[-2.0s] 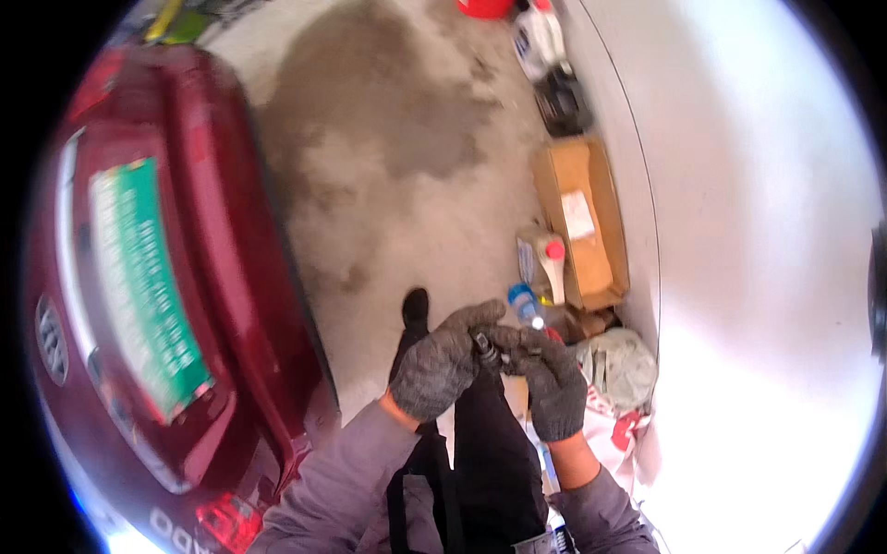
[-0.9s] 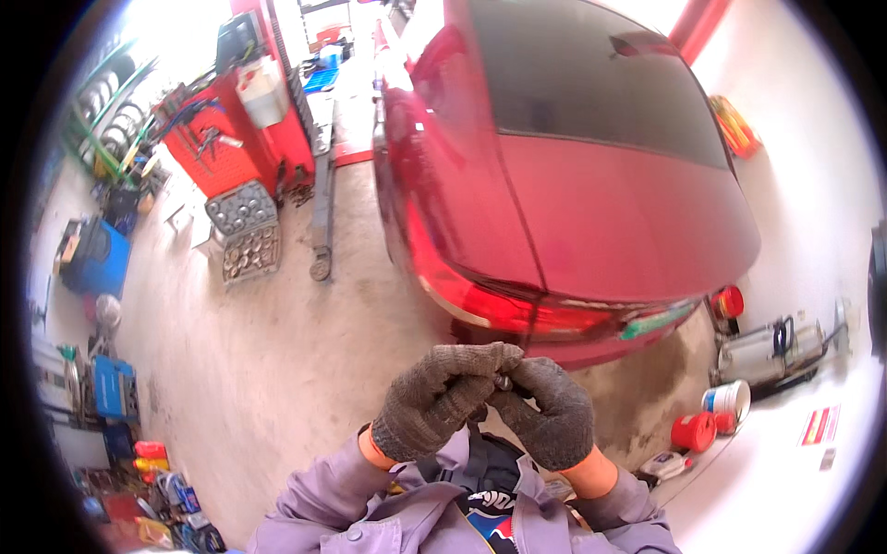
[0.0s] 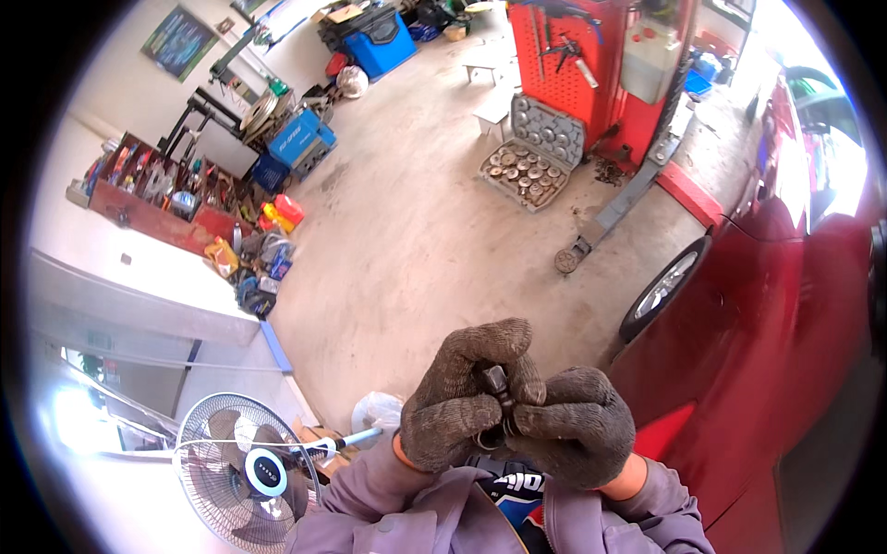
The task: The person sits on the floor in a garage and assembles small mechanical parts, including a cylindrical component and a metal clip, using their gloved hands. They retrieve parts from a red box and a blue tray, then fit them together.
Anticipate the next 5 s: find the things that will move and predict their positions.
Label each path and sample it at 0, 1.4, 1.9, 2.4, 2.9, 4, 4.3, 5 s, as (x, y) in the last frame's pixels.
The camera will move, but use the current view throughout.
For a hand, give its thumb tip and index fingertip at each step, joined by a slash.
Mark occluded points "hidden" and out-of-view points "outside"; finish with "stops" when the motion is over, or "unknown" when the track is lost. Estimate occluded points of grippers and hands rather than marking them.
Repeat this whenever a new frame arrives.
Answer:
cylindrical metal component: (498, 392) (375, 73) (336, 95) (318, 93) (303, 75) (366, 35) (363, 24) hidden
small metal insert: (510, 422) hidden (354, 69) (323, 94) hidden hidden hidden hidden
left hand: (492, 411)/(514, 332) (382, 67)/(367, 57) (333, 81)/(340, 81) (315, 86)/(316, 84) (298, 73)/(292, 63) (368, 41)/(361, 26) (362, 28)/(370, 13) (387, 8)/(392, 6)
right hand: (511, 445)/(522, 419) (379, 68)/(378, 81) (346, 76)/(349, 74) (318, 102)/(320, 97) (306, 90)/(307, 81) (370, 37)/(374, 34) (366, 26)/(370, 25) (390, 1)/(393, 1)

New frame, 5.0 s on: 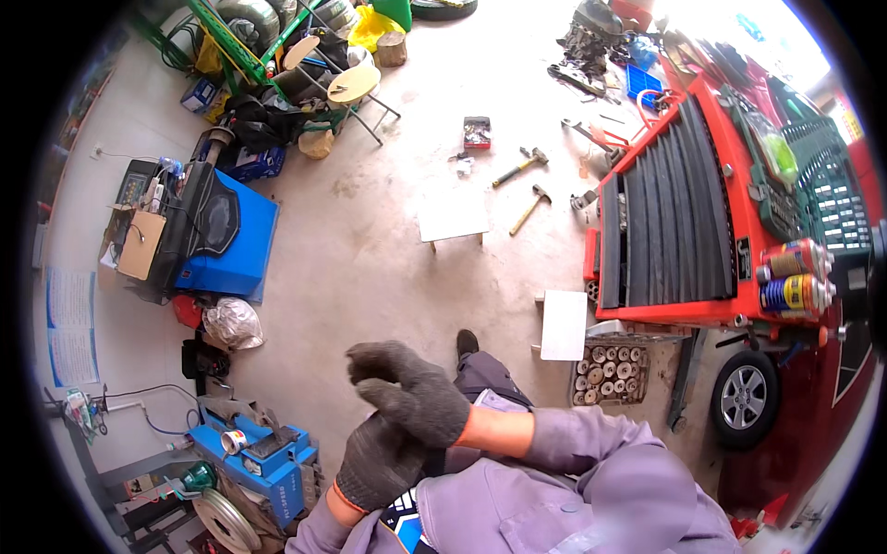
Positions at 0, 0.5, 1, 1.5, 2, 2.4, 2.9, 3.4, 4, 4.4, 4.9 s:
left hand: (423, 442)/(423, 415) (331, 223)/(336, 200) (325, 75)/(323, 80) (365, 1)/(362, 8) outside outside outside outside outside outside (671, 13)/(671, 13)
right hand: (368, 382)/(360, 352) (304, 154)/(303, 155) (415, 94)/(405, 99) (477, 108)/(471, 118) (490, 132)/(478, 141) (483, 42)/(477, 49) (504, 73)/(497, 73) (555, 55)/(550, 56) (581, 44)/(576, 45) (626, 79)/(627, 82) (664, 77)/(663, 81)

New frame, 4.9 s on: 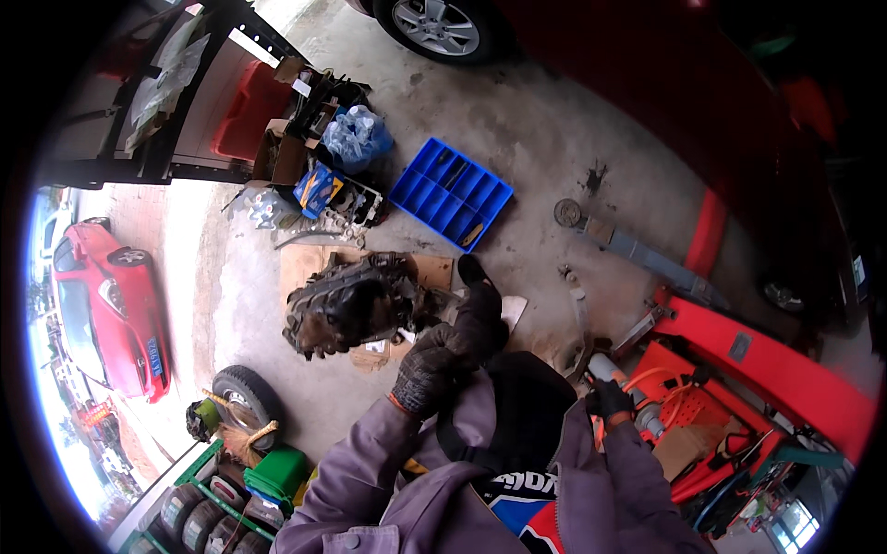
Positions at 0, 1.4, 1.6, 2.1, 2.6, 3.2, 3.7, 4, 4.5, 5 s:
cylindrical metal component: hidden hidden hidden hidden (482, 247) (464, 240) (498, 238) (502, 242) (510, 257) hidden
blue compartment tray: (450, 194) (450, 194) (450, 194) (450, 194) (450, 194) (450, 194) (457, 191) (456, 191) (459, 189) (473, 194)
left hand: (460, 352)/(459, 350) (450, 251)/(431, 225) (461, 276)/(438, 248) (512, 265)/(447, 204) (475, 265)/(451, 200) (466, 227)/(467, 230) (497, 233)/(502, 236) (502, 239)/(503, 240) (509, 252)/(510, 254) (505, 247)/(509, 247)
right hand: (588, 395)/(589, 393) (601, 165)/(604, 174) (585, 158)/(588, 167) (495, 252)/(481, 245) (509, 234)/(505, 228) (471, 167)/(473, 174) (471, 160)/(474, 156) (470, 149)/(474, 147) (478, 159)/(479, 154) (490, 160)/(492, 156)

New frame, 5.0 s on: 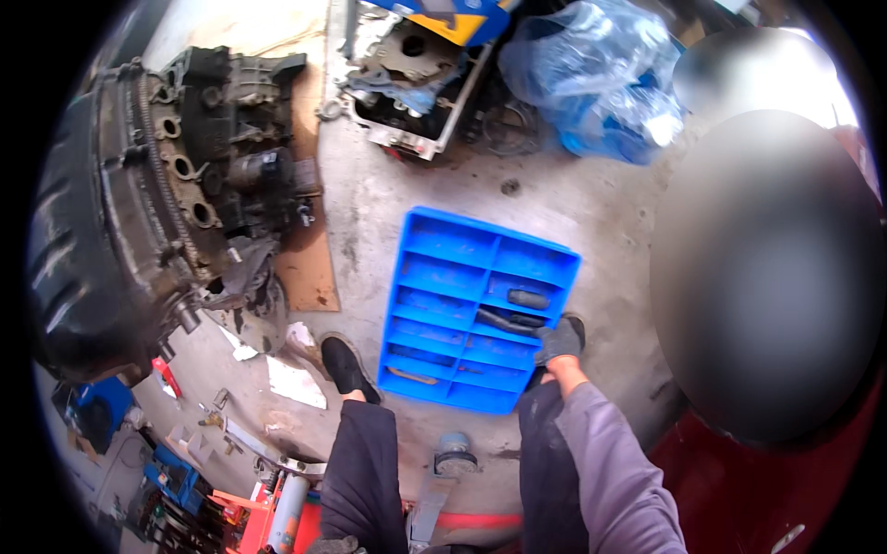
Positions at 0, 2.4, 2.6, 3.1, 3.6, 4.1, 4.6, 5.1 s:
blue compartment tray: (474, 313) (483, 274) stops

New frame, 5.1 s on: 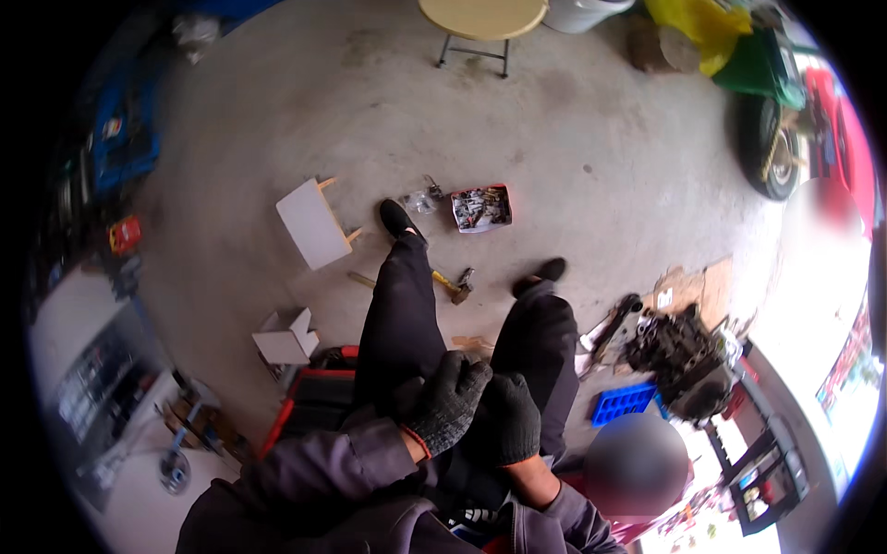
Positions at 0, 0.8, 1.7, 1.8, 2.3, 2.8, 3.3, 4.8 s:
cylindrical metal component: (567, 380) (425, 254) (343, 260) (343, 258) (332, 271) (321, 285) hidden hidden
left hand: (478, 371)/(476, 370) (429, 259)/(440, 260) (341, 267)/(354, 271) (340, 265)/(351, 268) (354, 252)/(357, 254) (315, 287)/(328, 292) (345, 260)/(351, 272) (235, 449)/(265, 450)
right hand: (466, 399)/(476, 382) (429, 268)/(437, 274) (344, 271)/(351, 272) (342, 270)/(351, 269) (351, 253)/(363, 244) (310, 292)/(324, 294) (363, 259)/(371, 250) (247, 427)/(271, 420)

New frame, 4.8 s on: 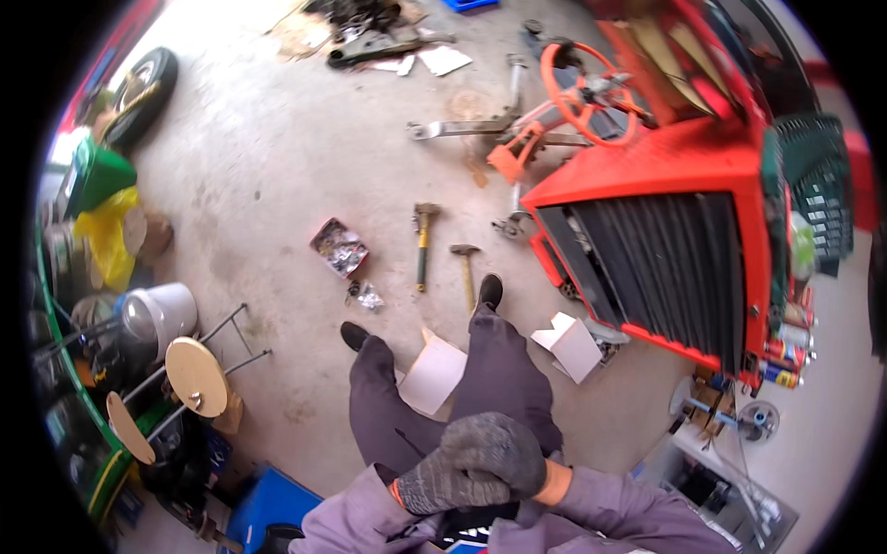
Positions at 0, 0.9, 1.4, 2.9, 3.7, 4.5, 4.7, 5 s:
black plastic piece: hidden hidden hidden (778, 296) (793, 280) (788, 291) stops
left hand: (506, 498)/(516, 458) (769, 367)/(756, 363) (788, 196)/(779, 188) (773, 155)/(765, 159) (775, 151)/(768, 155) (762, 151)/(756, 157) stops
right hand: (469, 484)/(455, 459) (747, 375)/(763, 345) (816, 405)/(814, 401) (777, 309)/(776, 303) (789, 288)/(794, 273) (788, 298)/(785, 291) (787, 289)/(787, 283) (790, 309)/(788, 303)

